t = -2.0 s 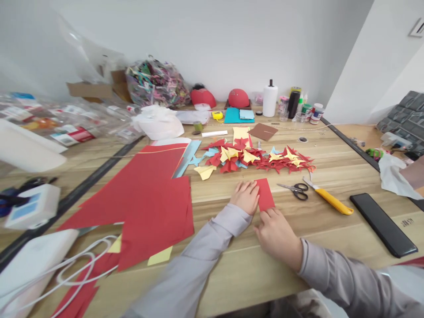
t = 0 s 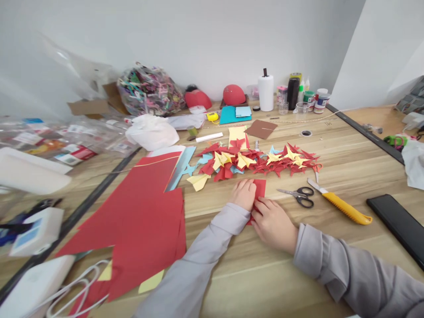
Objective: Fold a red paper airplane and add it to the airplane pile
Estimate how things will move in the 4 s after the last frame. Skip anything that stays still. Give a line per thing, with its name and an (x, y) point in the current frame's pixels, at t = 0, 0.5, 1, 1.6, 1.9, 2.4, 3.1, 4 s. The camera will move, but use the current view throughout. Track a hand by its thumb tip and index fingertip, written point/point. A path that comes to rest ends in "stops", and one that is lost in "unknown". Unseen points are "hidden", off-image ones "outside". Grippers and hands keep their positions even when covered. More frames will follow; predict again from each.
left hand: (251, 188)/(255, 186) (252, 198)/(254, 197) (251, 215)/(252, 216) (247, 232)/(249, 235) (244, 228)/(249, 229) (248, 200)/(251, 204) (250, 185)/(254, 183) (245, 225)/(248, 225)

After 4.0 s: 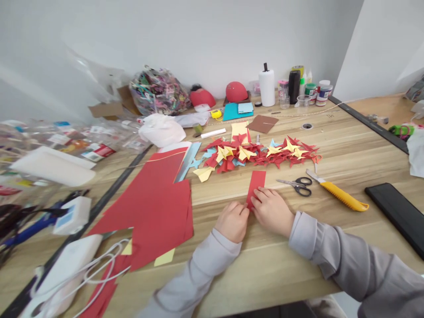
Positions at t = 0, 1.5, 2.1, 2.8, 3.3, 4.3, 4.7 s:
red paper sheet with center crease: (255, 187) (256, 187) (262, 197) (256, 191) (241, 182) (244, 183) (246, 188)
left hand: (246, 212)/(249, 212) (246, 191)/(246, 186) (250, 201)/(254, 188) (246, 190)/(246, 189) (246, 185)/(250, 182) (253, 185)/(251, 181) (244, 192)/(250, 177)
right hand: (253, 208)/(252, 200) (257, 200)/(259, 203) (267, 188)/(265, 191) (265, 186)/(271, 185) (259, 189)/(264, 188) (268, 193)/(270, 188) (259, 196)/(263, 193)

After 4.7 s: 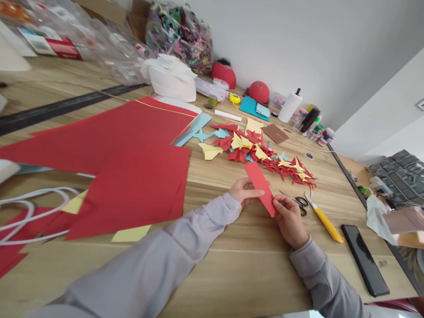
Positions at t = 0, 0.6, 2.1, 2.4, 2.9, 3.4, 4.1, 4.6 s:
red paper sheet with center crease: (262, 188) (268, 203) (263, 203) (265, 205) (262, 204) (262, 209) (260, 212) (259, 213)
left hand: (266, 192)/(267, 179) (276, 217)/(275, 194) (265, 194)/(264, 191) (268, 197)/(266, 192) (255, 183)/(257, 175) (252, 185)/(257, 186) (254, 188)/(254, 188) (253, 190)/(254, 187)
right hand: (273, 201)/(273, 200) (273, 202)/(275, 200) (278, 195)/(277, 195) (276, 190)/(275, 189) (271, 189)/(270, 187) (269, 193)/(268, 189) (270, 195)/(267, 188) (270, 196)/(262, 188)

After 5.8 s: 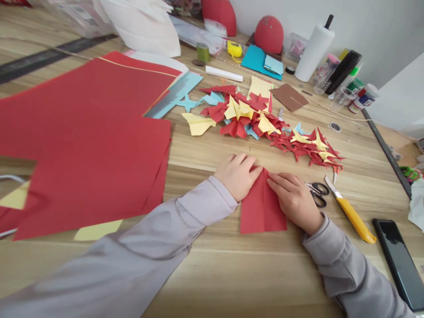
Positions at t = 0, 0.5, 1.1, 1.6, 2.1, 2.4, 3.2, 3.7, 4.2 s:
left hand: (257, 173)/(260, 168) (257, 173)/(261, 167) (260, 174)/(266, 169) (260, 174)/(265, 169) (259, 175)/(266, 169) (259, 175)/(266, 171) (259, 174)/(263, 168) (265, 183)/(263, 168) (265, 182)/(264, 168)

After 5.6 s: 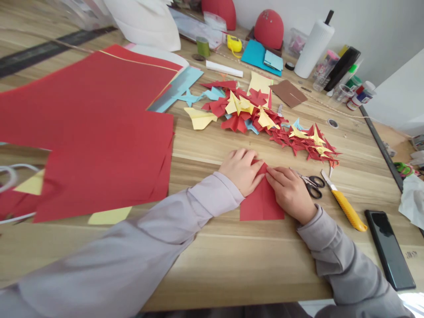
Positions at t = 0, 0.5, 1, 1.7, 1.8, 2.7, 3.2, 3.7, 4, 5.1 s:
red paper sheet with center crease: (262, 198) (262, 198) (265, 197) (263, 200) (263, 200) (262, 198) (260, 194) (261, 194) (264, 191) (268, 189)
red paper airplane: (217, 107) (217, 107) (217, 107) (217, 107) (217, 107) (217, 107) (217, 107) (217, 107) (217, 107) (223, 117)
left hand: (263, 175)/(262, 162) (265, 175)/(263, 163) (266, 174)/(264, 162) (268, 176)/(270, 172) (268, 176)/(269, 173) (263, 172)/(263, 161) (256, 164)/(252, 155) (254, 162)/(256, 160) (250, 160)/(254, 160) (218, 122)/(215, 126)
right hand: (274, 182)/(263, 176) (273, 182)/(261, 172) (287, 187)/(278, 183) (278, 187)/(267, 179) (277, 188)/(267, 179) (275, 186)/(267, 181) (269, 184)/(266, 175) (270, 183)/(266, 173) (273, 181)/(270, 173) (274, 181)/(269, 173)

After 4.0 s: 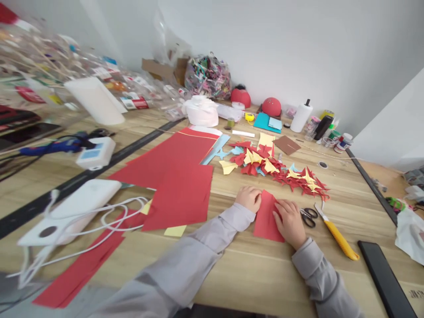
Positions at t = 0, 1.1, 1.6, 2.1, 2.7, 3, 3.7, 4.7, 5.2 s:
red paper sheet with center crease: (268, 217) (270, 216) (271, 216) (271, 217) (277, 217) stops
yellow paper airplane: (249, 157) (249, 157) (248, 154) (246, 149) (263, 176) (284, 193) (291, 203) outside (418, 274)
red paper airplane: (238, 159) (241, 166) (242, 165) (243, 161) (288, 200) (277, 204) (288, 217) outside (412, 278)
left hand: (258, 195)/(261, 195) (237, 169)/(235, 172) (244, 157)/(245, 159) (242, 155)/(241, 156) (265, 194)/(264, 192) (279, 207)/(274, 208) (283, 220)/(283, 219) (258, 201)/(260, 200) (259, 203)/(262, 204)
right hand: (275, 211)/(273, 205) (276, 211)/(273, 205) (276, 212)/(272, 205) (277, 210)/(274, 204) (286, 202)/(285, 199) (287, 211)/(287, 209) (292, 223)/(290, 227) (415, 288)/(413, 293) (418, 285)/outside

